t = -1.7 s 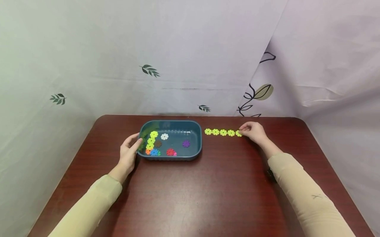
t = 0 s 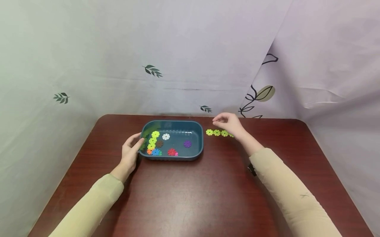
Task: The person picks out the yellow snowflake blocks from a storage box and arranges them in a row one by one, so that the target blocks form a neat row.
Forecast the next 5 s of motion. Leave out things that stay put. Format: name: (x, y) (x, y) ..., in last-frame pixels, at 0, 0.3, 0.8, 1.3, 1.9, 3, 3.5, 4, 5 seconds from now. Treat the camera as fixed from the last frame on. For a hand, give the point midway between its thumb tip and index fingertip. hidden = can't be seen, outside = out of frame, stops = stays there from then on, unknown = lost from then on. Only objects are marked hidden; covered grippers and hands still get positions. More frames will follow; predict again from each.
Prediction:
right hand: (212, 122) (200, 122) (182, 126) (166, 132) (152, 137) (147, 145) (146, 147) (145, 148) (147, 145)

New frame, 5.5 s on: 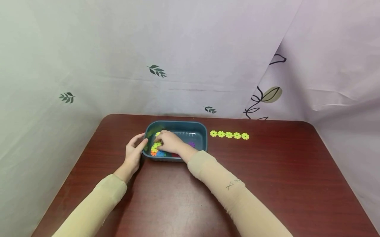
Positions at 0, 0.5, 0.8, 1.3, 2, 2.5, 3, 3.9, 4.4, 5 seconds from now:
yellow snowflake block: (157, 144) (158, 142) (159, 138) (173, 130) (197, 122) (213, 118) (228, 119) (254, 127) (255, 133) (254, 135)
right hand: (151, 147) (154, 141) (155, 137) (169, 130) (194, 121) (211, 117) (227, 117) (253, 126) (255, 133) (255, 136)

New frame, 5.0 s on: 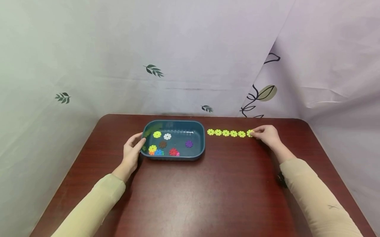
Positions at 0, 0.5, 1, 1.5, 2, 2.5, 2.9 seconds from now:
right hand: (251, 134) (250, 134) (250, 134) (250, 134) (253, 130) (247, 121) (231, 118)

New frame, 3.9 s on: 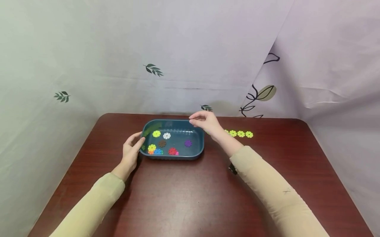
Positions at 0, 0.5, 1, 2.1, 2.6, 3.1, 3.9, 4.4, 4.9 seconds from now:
right hand: (187, 120) (169, 127) (158, 135) (148, 146) (147, 147) (147, 148) (148, 149) (149, 148) (152, 146)

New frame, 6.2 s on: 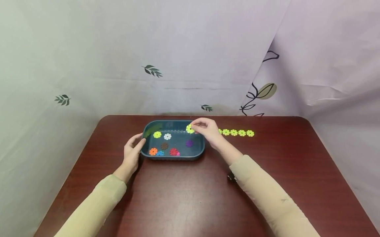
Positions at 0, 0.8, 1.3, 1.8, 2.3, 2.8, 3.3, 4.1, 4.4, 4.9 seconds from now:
yellow snowflake block: (190, 129) (212, 126) (226, 126) (238, 127) (249, 126) (258, 128) (260, 133) stops
right hand: (188, 126) (211, 124) (226, 123) (237, 124) (250, 124) (260, 126) (260, 131) stops

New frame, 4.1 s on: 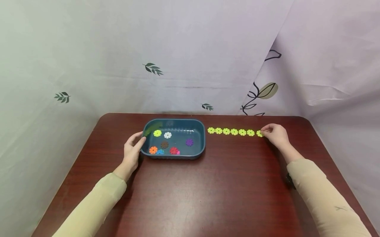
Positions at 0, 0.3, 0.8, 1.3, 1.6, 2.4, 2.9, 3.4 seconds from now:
right hand: (261, 132) (261, 132) (260, 132) (261, 132) (261, 131) (259, 125) (248, 121) (236, 118)

